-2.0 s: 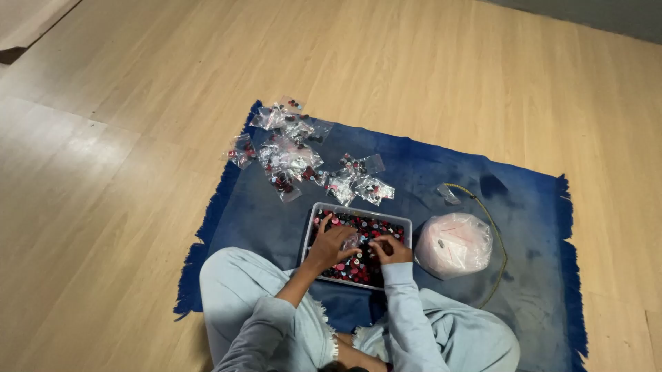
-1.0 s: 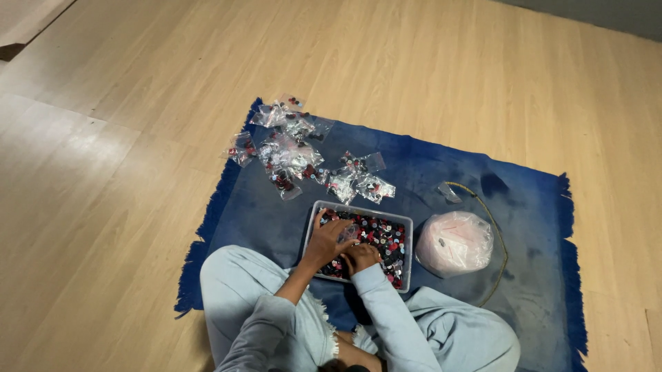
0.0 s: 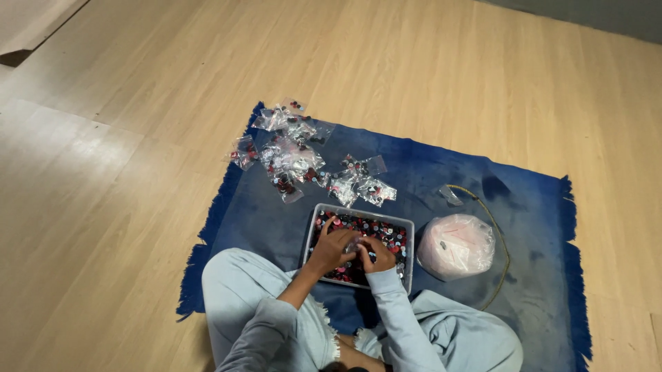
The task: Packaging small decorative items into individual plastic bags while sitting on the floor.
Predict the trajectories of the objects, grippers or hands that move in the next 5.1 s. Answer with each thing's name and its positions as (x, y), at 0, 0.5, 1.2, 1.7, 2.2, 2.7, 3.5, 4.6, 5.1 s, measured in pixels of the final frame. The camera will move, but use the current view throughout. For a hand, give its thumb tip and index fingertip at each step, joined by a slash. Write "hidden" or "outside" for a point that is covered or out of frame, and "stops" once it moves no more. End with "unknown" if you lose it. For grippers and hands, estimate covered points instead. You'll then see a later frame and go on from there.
small clear plastic bag: (351, 247) (331, 223) (342, 229) (349, 240) (353, 245) (350, 237) (349, 237) (337, 224) (351, 241)
left hand: (357, 252)/(358, 234) (341, 226)/(334, 209) (353, 235)/(343, 217) (359, 248)/(352, 228) (358, 254)/(358, 236) (359, 246)/(351, 226) (359, 245)/(352, 226) (348, 230)/(338, 213) (361, 250)/(355, 229)
right hand: (361, 245)/(364, 237) (324, 269)/(327, 239) (366, 260)/(368, 253) (374, 246)/(378, 237) (364, 245)/(368, 236) (359, 273)/(377, 256) (372, 246)/(379, 233) (339, 274)/(339, 258) (366, 246)/(370, 244)

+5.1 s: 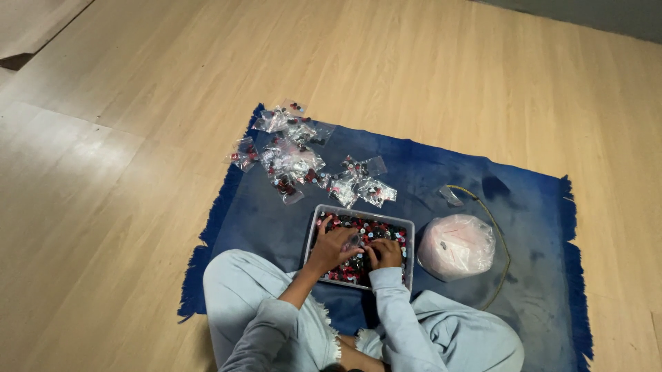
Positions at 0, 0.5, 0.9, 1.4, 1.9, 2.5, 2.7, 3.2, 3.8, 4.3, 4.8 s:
small clear plastic bag: (352, 243) (353, 247) (349, 237) (346, 233) (346, 235) (355, 248) (349, 238) (326, 220) (335, 226) (342, 234) (351, 245)
left hand: (362, 252)/(355, 230) (361, 256)/(357, 236) (358, 244)/(350, 225) (355, 241)/(346, 222) (357, 242)/(349, 223) (362, 256)/(361, 234) (358, 245)/(352, 226) (341, 224)/(329, 206) (348, 231)/(337, 212) (354, 241)/(345, 220) (359, 253)/(357, 232)
right hand: (367, 247)/(371, 245) (365, 244)/(369, 243) (379, 237)/(388, 223) (343, 268)/(343, 257) (372, 251)/(373, 248) (365, 247)/(368, 242) (366, 242)/(369, 238) (318, 274)/(315, 255) (363, 263)/(364, 257) (375, 250)/(370, 235) (359, 243)/(358, 232)

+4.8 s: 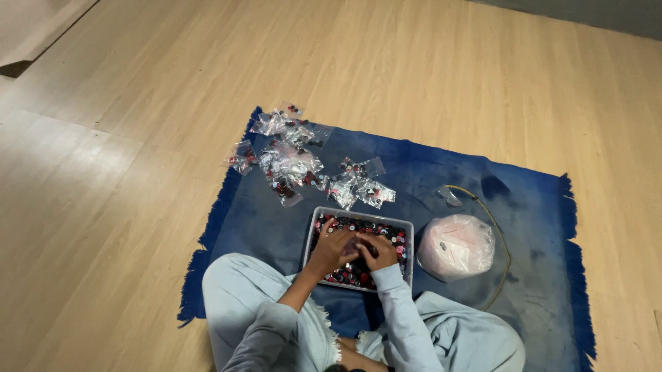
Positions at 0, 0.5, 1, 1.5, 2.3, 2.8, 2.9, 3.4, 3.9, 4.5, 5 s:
small clear plastic bag: (351, 247) (339, 233) (341, 231) (343, 233) (347, 239) (345, 234) (344, 234) (346, 237) (349, 239) (344, 234) (351, 246)
left hand: (360, 255)/(357, 233) (352, 237)/(342, 218) (352, 237)/(343, 217) (354, 241)/(344, 220) (358, 247)/(350, 227) (354, 241)/(345, 222) (353, 240)/(345, 221) (356, 245)/(347, 225) (356, 246)/(351, 227) (352, 238)/(345, 223) (360, 256)/(355, 234)
right hand: (359, 245)/(358, 233) (355, 278)/(367, 276) (357, 256)/(354, 252) (373, 245)/(376, 241) (378, 238)/(381, 231) (347, 256)/(348, 243) (345, 255)/(345, 248) (363, 244)/(365, 239) (368, 241)/(369, 234) (363, 250)/(362, 246) (370, 242)/(370, 235)

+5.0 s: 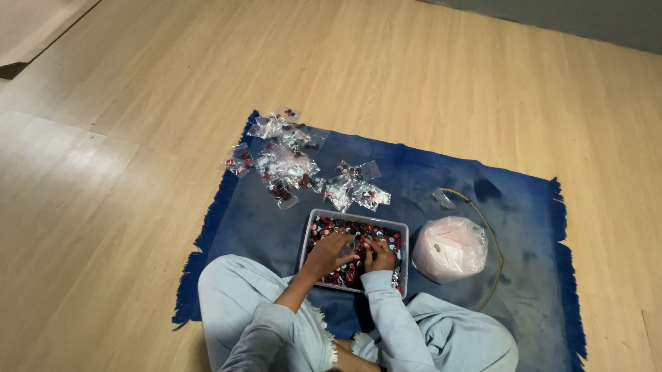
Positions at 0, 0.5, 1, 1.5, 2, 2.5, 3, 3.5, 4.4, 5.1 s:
small clear plastic bag: (348, 249) (348, 249) (349, 246) (337, 232) (349, 249) (349, 250) (342, 238) (337, 233) (350, 246) (341, 236)
left hand: (357, 259)/(351, 237) (357, 258)/(351, 236) (355, 253)/(352, 237) (344, 235)/(337, 221) (357, 260)/(353, 238) (352, 258)/(354, 238) (350, 243)/(343, 224) (347, 238)/(337, 220) (357, 257)/(354, 232) (351, 244)/(344, 224)
right hand: (366, 245)/(366, 239) (364, 245)/(367, 240) (363, 245)/(366, 237) (351, 255)/(354, 252) (368, 243)/(369, 236) (357, 247)/(359, 240) (358, 249)/(369, 232) (345, 262)/(347, 255) (367, 243)/(366, 238) (350, 256)/(350, 251)

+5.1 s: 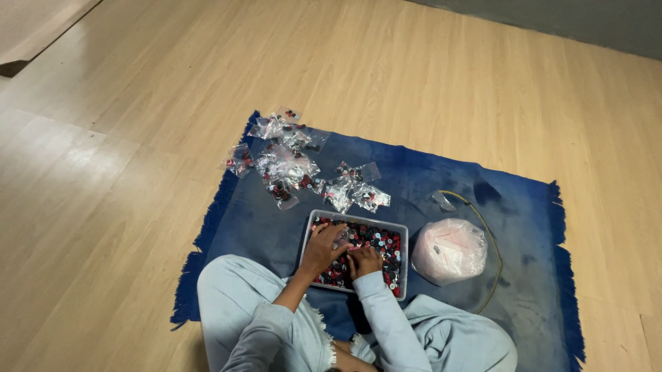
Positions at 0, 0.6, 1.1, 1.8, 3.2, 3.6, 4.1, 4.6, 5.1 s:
small clear plastic bag: (341, 238) (349, 244) (349, 249) (329, 229) (347, 243) (330, 227) (337, 234) (349, 246) (347, 243)
left hand: (351, 246)/(344, 225) (354, 254)/(350, 233) (353, 259)/(355, 238) (340, 231)/(328, 216) (353, 250)/(348, 230) (336, 229)/(330, 215) (344, 237)/(337, 220) (356, 257)/(351, 235) (353, 252)/(347, 230)
right hand: (350, 258)/(350, 253) (366, 247)/(368, 245) (360, 248)/(365, 243) (345, 269)/(344, 259) (361, 250)/(362, 242) (326, 280)/(322, 265) (358, 266)/(360, 260) (369, 248)/(371, 244) (374, 245)/(376, 238)

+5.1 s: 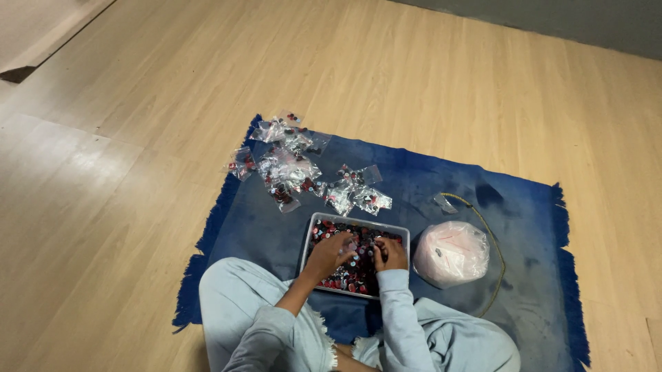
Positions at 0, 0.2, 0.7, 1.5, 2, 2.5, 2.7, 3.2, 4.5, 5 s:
small clear plastic bag: (349, 246) (345, 241) (344, 241) (350, 251) (335, 234) (339, 236) (340, 238) (350, 250) (341, 238) (346, 243)
left hand: (355, 255)/(349, 233) (353, 250)/(346, 231) (352, 250)/(345, 229) (353, 259)/(354, 238) (345, 240)/(336, 221) (348, 242)/(339, 223) (349, 246)/(341, 227) (358, 263)/(354, 239) (350, 246)/(341, 227) (351, 250)/(346, 230)
right hand: (376, 248)/(378, 241) (379, 254)/(382, 246) (360, 259)/(358, 254) (359, 251)/(362, 245) (352, 280)/(348, 271) (373, 255)/(371, 251) (373, 254)/(371, 248) (362, 250)/(369, 243) (362, 253)/(364, 250) (357, 251)/(361, 242)

